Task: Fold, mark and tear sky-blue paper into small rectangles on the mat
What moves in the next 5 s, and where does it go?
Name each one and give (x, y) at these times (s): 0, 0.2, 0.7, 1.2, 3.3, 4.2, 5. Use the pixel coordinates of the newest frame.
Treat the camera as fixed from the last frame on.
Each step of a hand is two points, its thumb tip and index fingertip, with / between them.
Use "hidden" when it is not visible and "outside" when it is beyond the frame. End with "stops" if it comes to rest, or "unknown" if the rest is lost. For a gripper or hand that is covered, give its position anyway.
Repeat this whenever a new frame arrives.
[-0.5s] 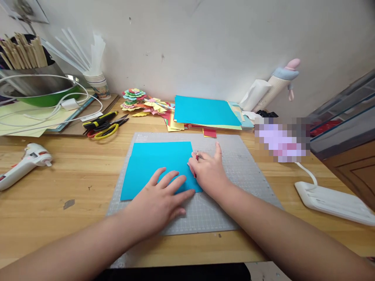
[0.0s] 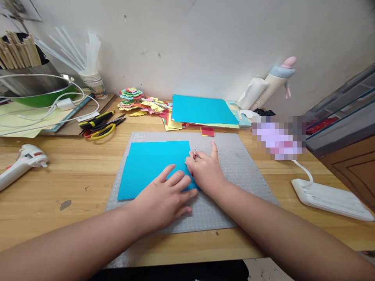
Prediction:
red pencil: (195, 159) (195, 159) (195, 160) (195, 159) (219, 207) (204, 201) (203, 165)
left hand: (194, 210)/(196, 194) (183, 206)/(188, 196) (146, 207)/(158, 200) (109, 214)/(132, 205) (149, 189)/(154, 186) (148, 190)/(153, 185) (147, 170)/(139, 154)
right hand: (191, 162)/(190, 166) (192, 161)/(190, 166) (191, 161)/(191, 166) (192, 161)/(190, 164) (212, 241)/(206, 232) (205, 202)/(202, 212) (194, 169)/(194, 165)

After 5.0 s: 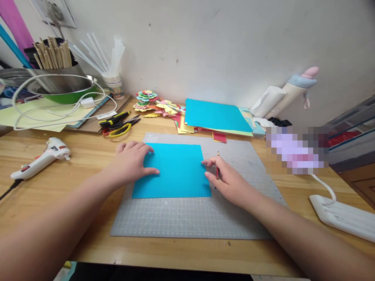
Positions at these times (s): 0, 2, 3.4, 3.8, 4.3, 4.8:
sky-blue paper sheet: (173, 170) (177, 187) (176, 163) stops
red pencil: (217, 170) (217, 169) (221, 165) (202, 180) (212, 184) (228, 178)
left hand: (159, 171)/(152, 154) (121, 213)/(143, 195) (159, 187)/(181, 182) (168, 185)/(186, 185) (163, 181)/(185, 183) (180, 185)/(183, 187)
right hand: (208, 173)/(207, 169) (221, 193)/(213, 190) (208, 176)/(216, 172) (197, 199)/(197, 198) (203, 197)/(199, 186) (222, 186)/(221, 194)

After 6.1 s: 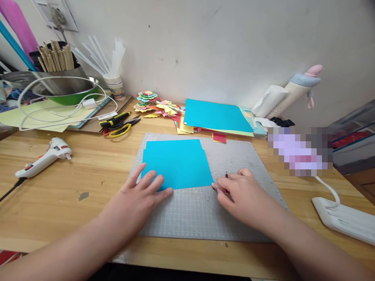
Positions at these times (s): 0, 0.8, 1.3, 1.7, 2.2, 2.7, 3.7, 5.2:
sky-blue paper sheet: (175, 164) (175, 165) (175, 164) (175, 164) (175, 164) (176, 163) (194, 174) (181, 195)
red pencil: (227, 179) (226, 179) (223, 178) (194, 184) (211, 182) (228, 177) (254, 172) hidden
left hand: (156, 196)/(171, 192) (109, 205)/(141, 197) (151, 190)/(163, 189) (162, 194)/(173, 189) (159, 191)/(173, 188) (158, 187)/(172, 189) (201, 247)/(212, 230) (179, 164)/(184, 155)
right hand: (220, 187)/(220, 196) (219, 187)/(220, 198) (217, 187)/(221, 197) (196, 198)/(195, 204) (215, 193)/(215, 202) (232, 188)/(226, 195) (253, 152)/(233, 156) (216, 159)/(221, 157)

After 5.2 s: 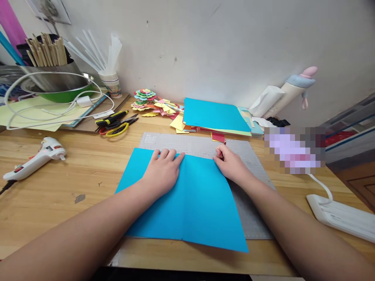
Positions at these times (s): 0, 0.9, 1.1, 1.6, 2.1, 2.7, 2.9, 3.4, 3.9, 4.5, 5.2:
sky-blue paper sheet: (182, 195) (178, 182) (178, 181) (177, 181) (173, 167) (173, 167) (162, 166) (158, 166) (153, 166) (154, 167) (170, 196)
narrow sky-blue paper strip: hidden hidden hidden hidden hidden hidden (203, 172) (203, 174) (229, 161) (226, 158) (226, 158)
red pencil: hidden (226, 152) (227, 154) (228, 158) (228, 162) (227, 167) (229, 173) (234, 191) (260, 175) (197, 162) (200, 156)
right hand: (216, 158)/(220, 157) (217, 152)/(225, 155) (216, 156)/(222, 156) (221, 155)/(231, 161) (216, 158)/(226, 163) (221, 164)/(230, 169) (220, 182)/(232, 186) (220, 190)/(234, 194) (246, 173)/(260, 177) (182, 174)/(191, 166) (196, 169)/(199, 167)

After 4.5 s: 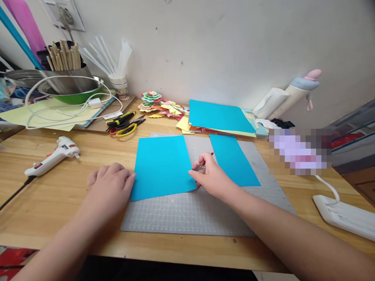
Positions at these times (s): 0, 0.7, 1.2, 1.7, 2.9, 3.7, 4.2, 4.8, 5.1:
sky-blue paper sheet: (163, 165) (178, 193) (174, 190) stops
red pencil: (204, 161) (207, 155) (205, 154) (205, 154) (204, 152) stops
left hand: (135, 173)/(132, 184) (131, 238)/(141, 222) (132, 244)/(144, 225) (124, 243)/(133, 225) (124, 243)/(135, 225) stops
right hand: (190, 172)/(199, 165) (203, 168)/(206, 166) (196, 164)/(203, 163) (196, 165)/(205, 164) (193, 163)/(199, 161) stops

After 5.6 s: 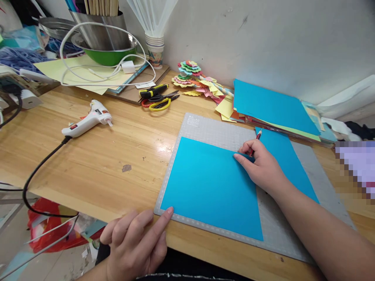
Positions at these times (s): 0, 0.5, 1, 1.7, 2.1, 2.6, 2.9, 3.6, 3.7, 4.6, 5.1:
red pencil: (255, 142) (256, 142) (256, 142) (256, 142) (255, 142) (255, 142) (256, 142) (256, 141) (259, 140) (188, 132) (191, 141)
left hand: (158, 223)/(169, 210) (158, 225)/(170, 211) (156, 224)/(170, 212) (158, 224)/(170, 212) (163, 227)/(172, 214) (188, 202)/(176, 211) (190, 202)/(198, 193) (191, 203)/(199, 194) (187, 204)/(198, 195) (190, 204)/(195, 196) (190, 206)/(194, 193)
right hand: (235, 154)/(242, 153) (236, 154)/(244, 153) (235, 154)/(242, 153) (235, 154)/(241, 152) (235, 154)/(241, 153) (235, 154)/(242, 153) (235, 153)/(242, 152) (235, 153)/(240, 152) (235, 154)/(241, 151) (167, 137)/(177, 140) (171, 140)/(188, 147)

